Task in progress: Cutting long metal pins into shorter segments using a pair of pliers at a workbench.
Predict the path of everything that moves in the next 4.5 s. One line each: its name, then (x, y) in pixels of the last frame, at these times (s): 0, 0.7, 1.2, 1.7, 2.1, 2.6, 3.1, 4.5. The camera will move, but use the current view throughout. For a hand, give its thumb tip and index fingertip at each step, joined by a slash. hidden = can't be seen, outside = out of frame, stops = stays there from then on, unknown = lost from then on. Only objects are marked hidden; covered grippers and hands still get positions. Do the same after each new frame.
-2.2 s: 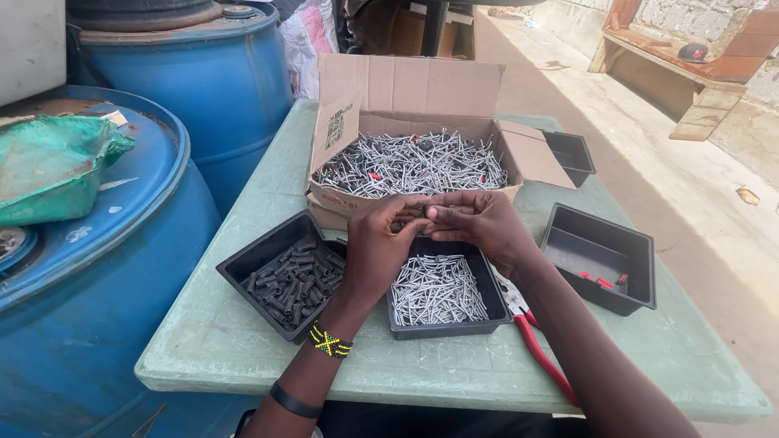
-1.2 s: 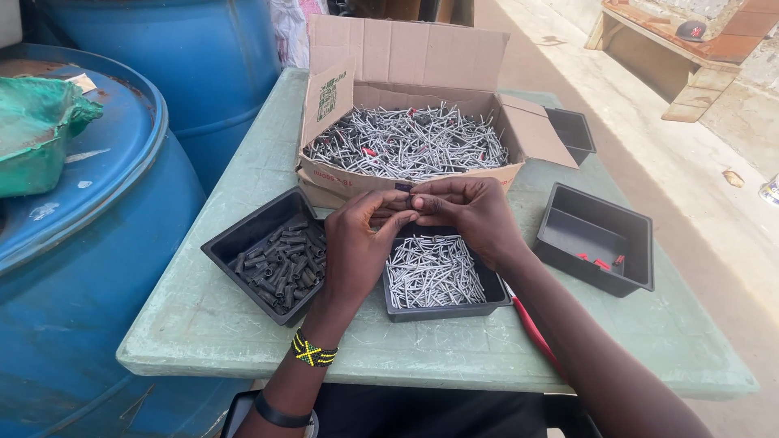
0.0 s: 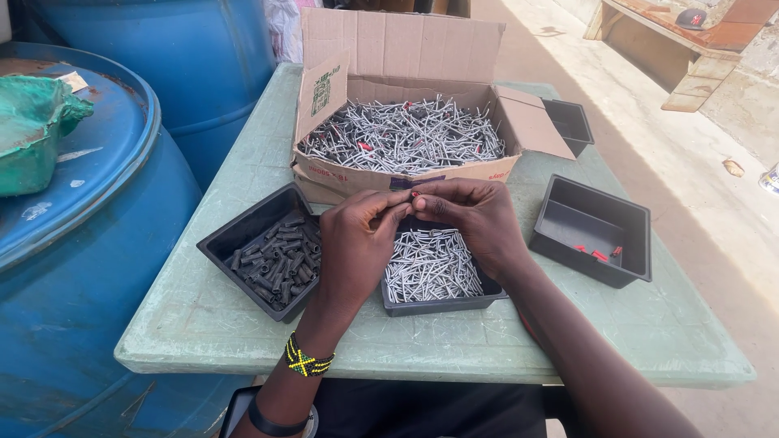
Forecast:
small red plastic sleeve: (413, 197) (420, 208) (425, 216) (424, 215) (423, 215) (420, 220) (420, 204) (339, 164)
small black plastic sleeve: (411, 198) (412, 208) (422, 207) (424, 206) (426, 209) (426, 223) (420, 197) hidden
left hand: (405, 200)/(410, 187) (408, 218)/(411, 207) (423, 223)/(424, 210) (427, 215)/(422, 205) (415, 212)/(416, 212) (412, 214)/(412, 221) (411, 200)/(410, 201) (333, 165)/(332, 156)
right hand: (413, 203)/(413, 190) (412, 214)/(414, 205) (426, 209)/(421, 206) (428, 208)/(424, 197) (429, 213)/(422, 201) (427, 229)/(422, 208) (423, 209)/(423, 186) (330, 207)/(315, 187)

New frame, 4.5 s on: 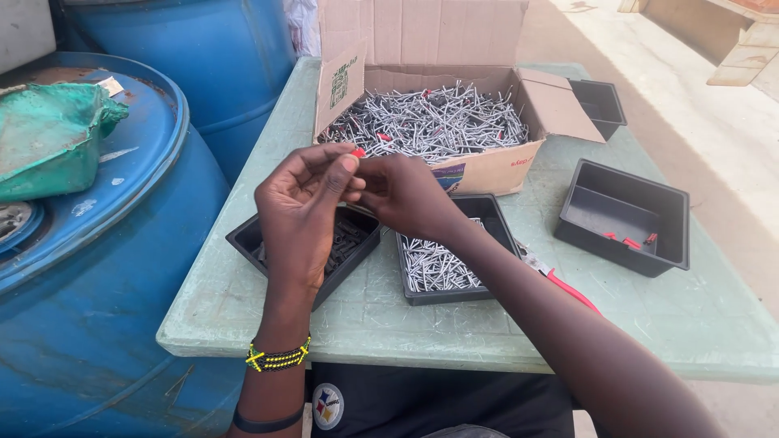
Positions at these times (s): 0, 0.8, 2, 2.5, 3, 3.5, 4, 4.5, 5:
small red plastic sleeve: (358, 153) (610, 189) (626, 225) hidden hidden hidden hidden hidden hidden
long silver metal pin: hidden hidden hidden (431, 97) (438, 100) (442, 164) (482, 221) (468, 211) (473, 222)
left hand: (353, 155)/(352, 146) (451, 208)/(450, 214) (437, 218)/(440, 223) (432, 215)/(436, 219) (410, 167)/(402, 140) (327, 182)/(327, 163) (470, 230)/(467, 227) (447, 220)/(436, 218) (449, 233)/(447, 228)
right hand: (352, 197)/(336, 178) (614, 196)/(596, 179) (411, 138)/(411, 131) (428, 111)/(427, 95) (439, 104)/(418, 91) (443, 173)/(422, 154) (496, 231)/(487, 221) (575, 357)/(600, 287) (592, 310)/(582, 320)

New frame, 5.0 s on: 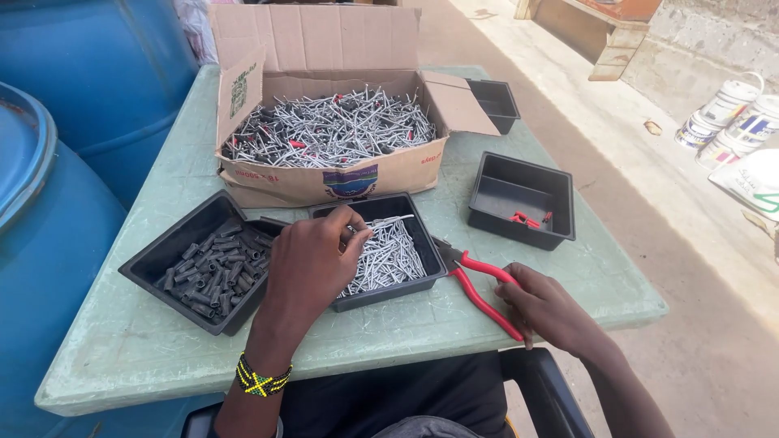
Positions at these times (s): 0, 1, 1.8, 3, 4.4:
red-handled pliers: (465, 265) (408, 243) (391, 237) (388, 229) (401, 231)
long silver metal pin: (385, 220) (363, 212) (363, 209) (368, 203) (379, 201)
left hand: (362, 235)/(360, 230) (326, 229)/(338, 239) (355, 219)/(347, 223) (359, 196)/(355, 212) (486, 347)/(508, 313)
right hand: (501, 289)/(494, 299) (455, 272)/(443, 283) (424, 264)/(433, 276) (375, 246)/(364, 256) (409, 241)/(381, 239)

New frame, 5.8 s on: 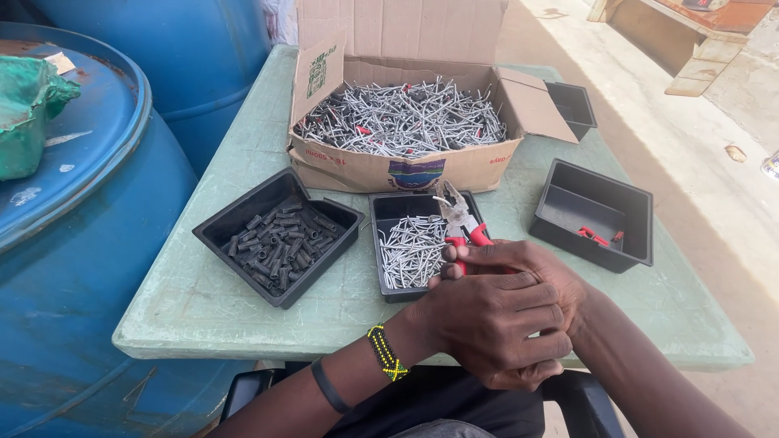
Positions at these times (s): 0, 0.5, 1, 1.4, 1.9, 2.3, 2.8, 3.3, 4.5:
red-handled pliers: (469, 240) (465, 240) (487, 220) (473, 238) (483, 236) (483, 238) (481, 242) (480, 242) (505, 225)
long silver metal pin: (443, 201) (443, 203) (462, 176) (445, 195) (454, 196) (453, 198) (447, 200) (440, 199) hidden
left hand: (565, 360)/(542, 343) (558, 358)/(530, 345) (535, 331)/(537, 316) (443, 197)/(445, 176) (450, 196)/(451, 196) (444, 188)/(448, 198) (440, 198)/(433, 205) (422, 190)/(413, 214) (420, 192)/(415, 205)
right hand: (454, 250)/(451, 261) (456, 255)/(434, 278) (483, 232)/(454, 231) (450, 246)/(428, 243) (476, 235)/(430, 235) (466, 252)/(439, 239) (473, 250)/(447, 237) (473, 246)/(446, 229) (477, 227)/(464, 216)

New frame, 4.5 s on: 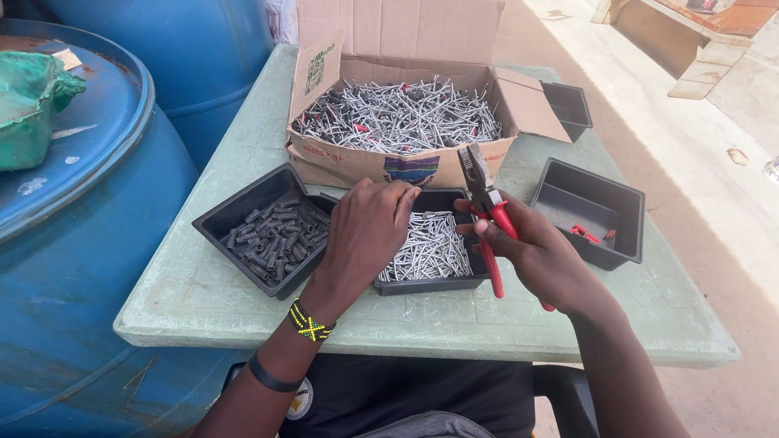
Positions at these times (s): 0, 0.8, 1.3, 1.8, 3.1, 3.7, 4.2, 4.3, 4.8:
red-handled pliers: (492, 219) (542, 259) (511, 270) stops
long curved silver metal pin: hidden hidden hidden hidden hidden hidden (429, 61) (430, 67) (439, 36)
left hand: (413, 188)/(409, 201) (382, 183)/(383, 189) (397, 197)/(401, 203) (415, 219)/(417, 226) (413, 234)/(416, 241) (414, 238)/(418, 245) (418, 236)/(415, 242) (417, 236)/(415, 244) (417, 226)/(416, 239)
right hand: (466, 221)/(455, 212) (521, 257)/(556, 284) (498, 278)/(511, 249) (374, 124)/(370, 109) (427, 137)/(408, 113) (421, 134)/(417, 121) (429, 85)/(433, 88) (439, 94)/(439, 98) (441, 74)/(440, 66)

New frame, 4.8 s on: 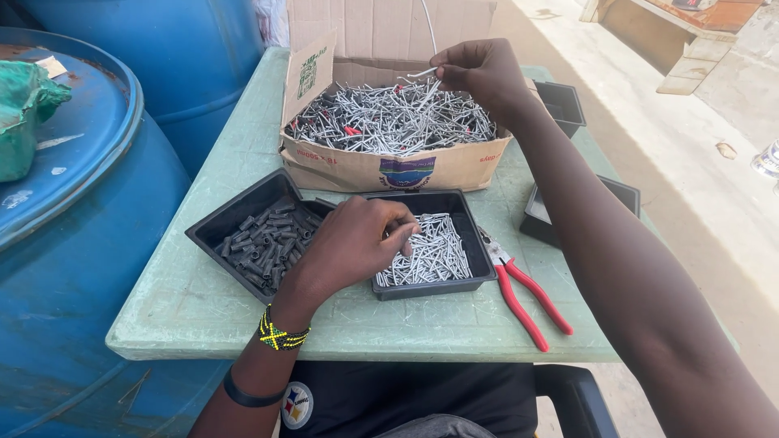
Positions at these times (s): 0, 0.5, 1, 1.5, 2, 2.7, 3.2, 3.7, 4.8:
red-handled pliers: (508, 270) (508, 270) (508, 270) (508, 270) (508, 270) (521, 255) (556, 219) (484, 207) (469, 230)
long curved silver metal pin: (432, 36) (433, 58) (447, 114) (466, 193) (463, 186) (451, 172) (469, 165) (424, 154) (441, 190)
left hand: (415, 229)/(414, 241) (414, 203)/(416, 211) (414, 204)/(417, 208) (431, 197)/(432, 162) (425, 197)/(433, 217) (416, 184)/(425, 208) (423, 187)/(436, 212) (395, 171)/(394, 192) (429, 187)/(425, 213)
right hand: (435, 74)/(433, 66) (435, 93)/(437, 90) (452, 110)/(452, 98) (511, 211)/(516, 194) (512, 217)/(526, 189) (536, 271)/(543, 284) (585, 260)/(530, 217) (503, 243)/(482, 224) (464, 248)/(429, 255)

